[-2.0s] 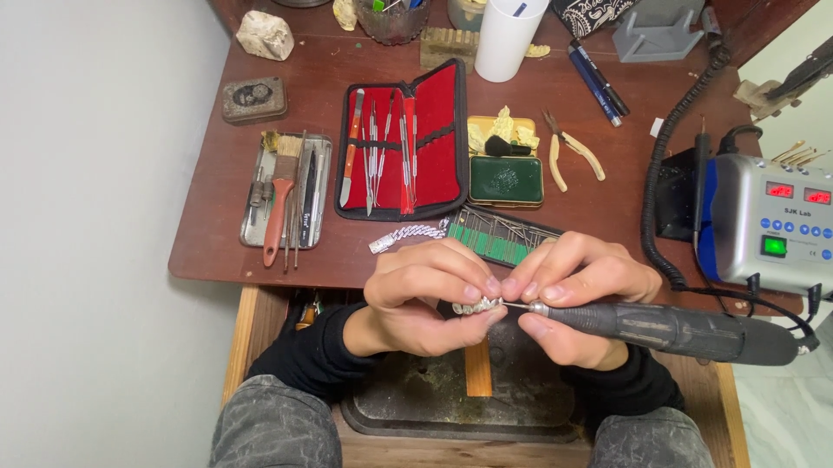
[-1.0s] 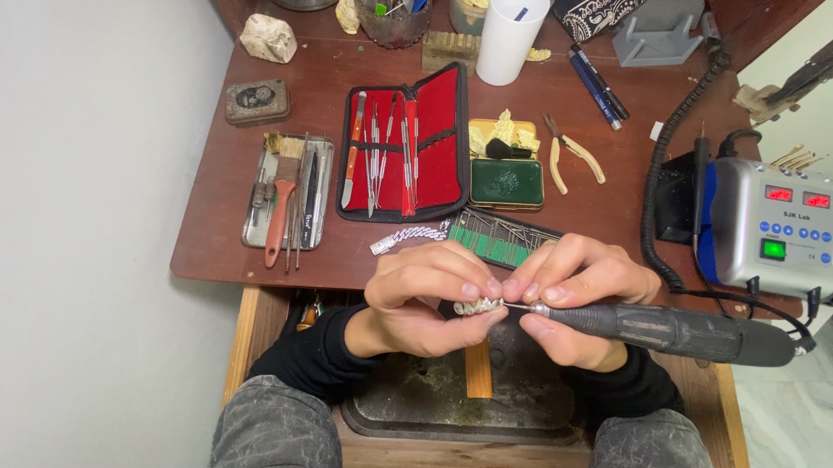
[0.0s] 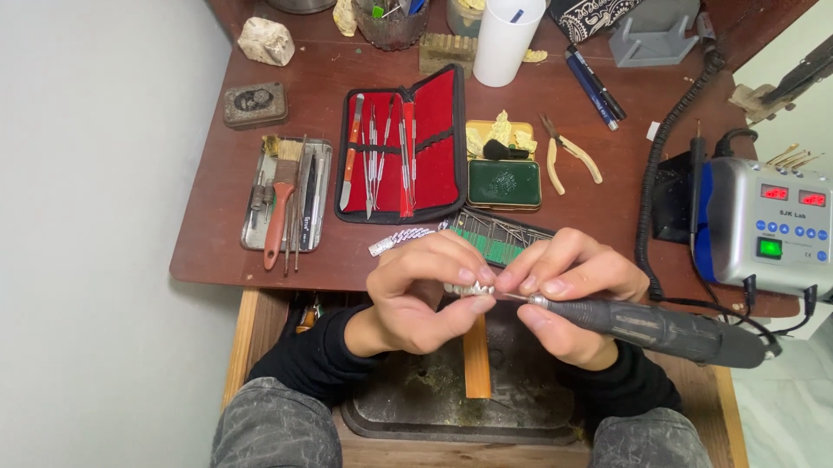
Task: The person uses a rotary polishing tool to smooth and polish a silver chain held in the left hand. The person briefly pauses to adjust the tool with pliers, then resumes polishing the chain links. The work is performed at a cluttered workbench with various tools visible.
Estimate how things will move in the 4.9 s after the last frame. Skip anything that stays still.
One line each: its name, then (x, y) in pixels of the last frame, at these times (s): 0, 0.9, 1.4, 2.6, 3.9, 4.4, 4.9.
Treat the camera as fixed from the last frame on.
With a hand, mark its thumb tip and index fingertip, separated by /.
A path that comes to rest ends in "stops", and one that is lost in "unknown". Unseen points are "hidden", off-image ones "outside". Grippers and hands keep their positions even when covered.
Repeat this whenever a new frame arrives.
black rotary tool handpiece: (651, 328) (566, 338) (420, 298) (480, 339) (487, 337) stops
cream-handled pliers: (562, 152) (562, 152) (562, 152) (628, 206) (620, 340) stops
left hand: (494, 298)/(471, 280) (475, 288)/(507, 270) (369, 220)/(421, 234) (482, 315)/(519, 266) (510, 347)/(521, 306) stops
right hand: (524, 311)/(555, 294) (463, 342)/(491, 266) outside (596, 231)/(586, 181) (608, 355)/(621, 276) (604, 360)/(615, 290) (599, 359)/(613, 295)

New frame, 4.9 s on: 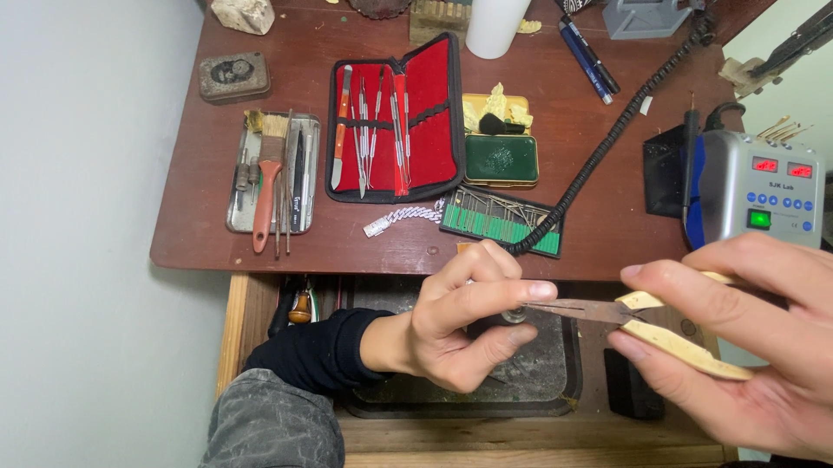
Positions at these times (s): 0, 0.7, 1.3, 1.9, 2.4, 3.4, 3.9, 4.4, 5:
black rotary tool handpiece: (501, 320) (502, 321) (471, 316) (470, 314) (480, 316) (467, 244) (583, 270) (695, 270) (670, 291)
small silver chain piece: hidden hidden (451, 272) (450, 265) (461, 267) hidden hidden (483, 228) (485, 254)
cream-handled pliers: (644, 317) (646, 319) (706, 182) (683, 155) (602, 83) (553, 107) stops
left hand: (529, 328)/(541, 286) (529, 326)/(541, 288) (466, 280)/(513, 244) (467, 283)/(503, 231) (477, 284)/(513, 237) (430, 192)/(442, 167) (493, 248)/(496, 215) (494, 230)/(517, 146) (500, 277)/(476, 224)
right hand: (616, 334)/(631, 268) (619, 336)/(628, 273) (686, 208)/(718, 143) (667, 175)/(699, 134) (591, 115)/(604, 85) outside (533, 292)/(556, 206) (641, 279)/(636, 237) (541, 291)/(571, 254)

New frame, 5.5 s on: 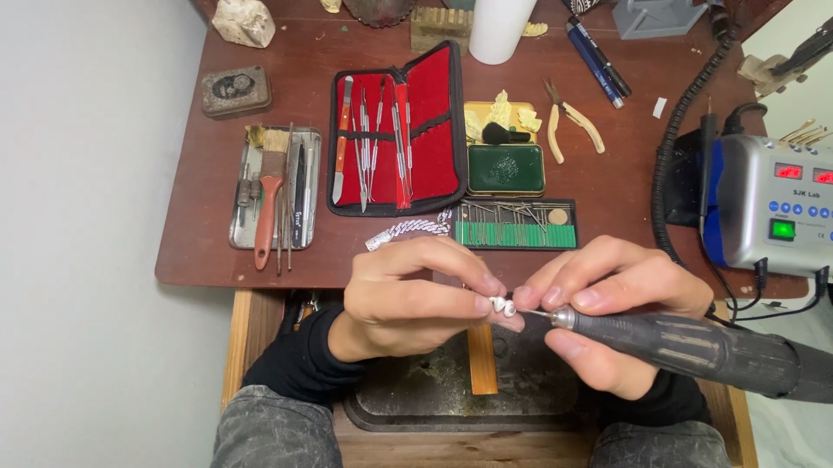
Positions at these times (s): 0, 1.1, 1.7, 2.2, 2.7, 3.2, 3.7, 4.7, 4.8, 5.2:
black rotary tool handpiece: (690, 350) (699, 355) (695, 356) (680, 373) (679, 374) (674, 374) (674, 380) stops
small silver chain piece: (501, 306) (517, 277) (496, 301) (482, 323) (483, 321) (483, 322) (482, 326) (485, 327) stops
left hand: (495, 315)/(491, 307) (499, 298)/(505, 283) (501, 318)/(480, 303) (489, 330)/(473, 311) (492, 329)/(479, 311) (486, 328)/(480, 313) (481, 324)/(479, 317) (479, 324)/(476, 321) stops
right hand: (554, 332)/(587, 306) (567, 333)/(599, 304) (555, 343)/(583, 308) (540, 354)/(577, 327) (534, 347)/(572, 323) (531, 353)/(567, 322) (530, 358)/(568, 328) (531, 353)/(567, 325) (531, 351)/(567, 324) (529, 358)/(571, 331)

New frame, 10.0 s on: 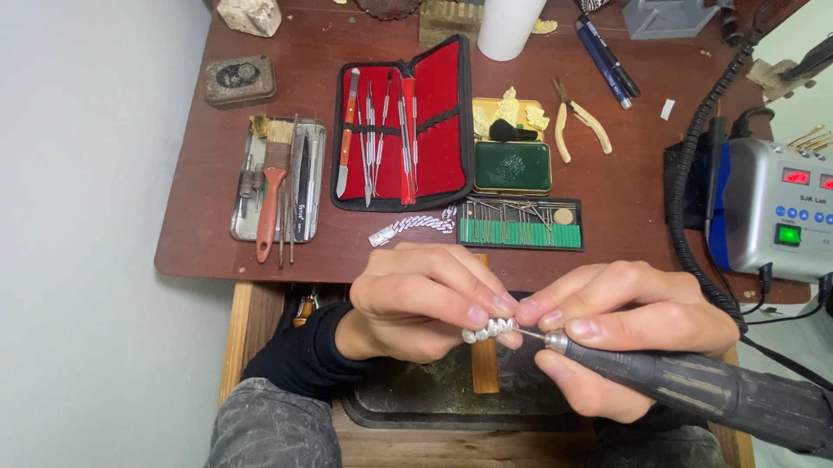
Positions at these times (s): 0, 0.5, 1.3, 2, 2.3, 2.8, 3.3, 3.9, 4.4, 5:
black rotary tool handpiece: (690, 383) (690, 383) (690, 384) (701, 381) (704, 372) (704, 360) stops
small silver chain piece: (489, 330) (489, 329) (490, 330) (497, 295) (509, 278) (510, 291) (504, 302) (505, 304) stops
left hand: (492, 333)/(483, 318) (490, 329)/(483, 317) (491, 331)/(485, 319) (527, 320)/(486, 282) (519, 312)/(490, 277) (525, 334)/(500, 294) (527, 336)/(495, 304) (527, 336)/(495, 308) (528, 338)/(497, 313) (524, 340)/(497, 315)
right hand: (541, 357)/(580, 330) (538, 359)/(576, 332) (538, 359)/(581, 332) (548, 337)/(590, 312) (561, 337)/(600, 312) (561, 336)/(590, 310) (554, 339)/(580, 314) stops

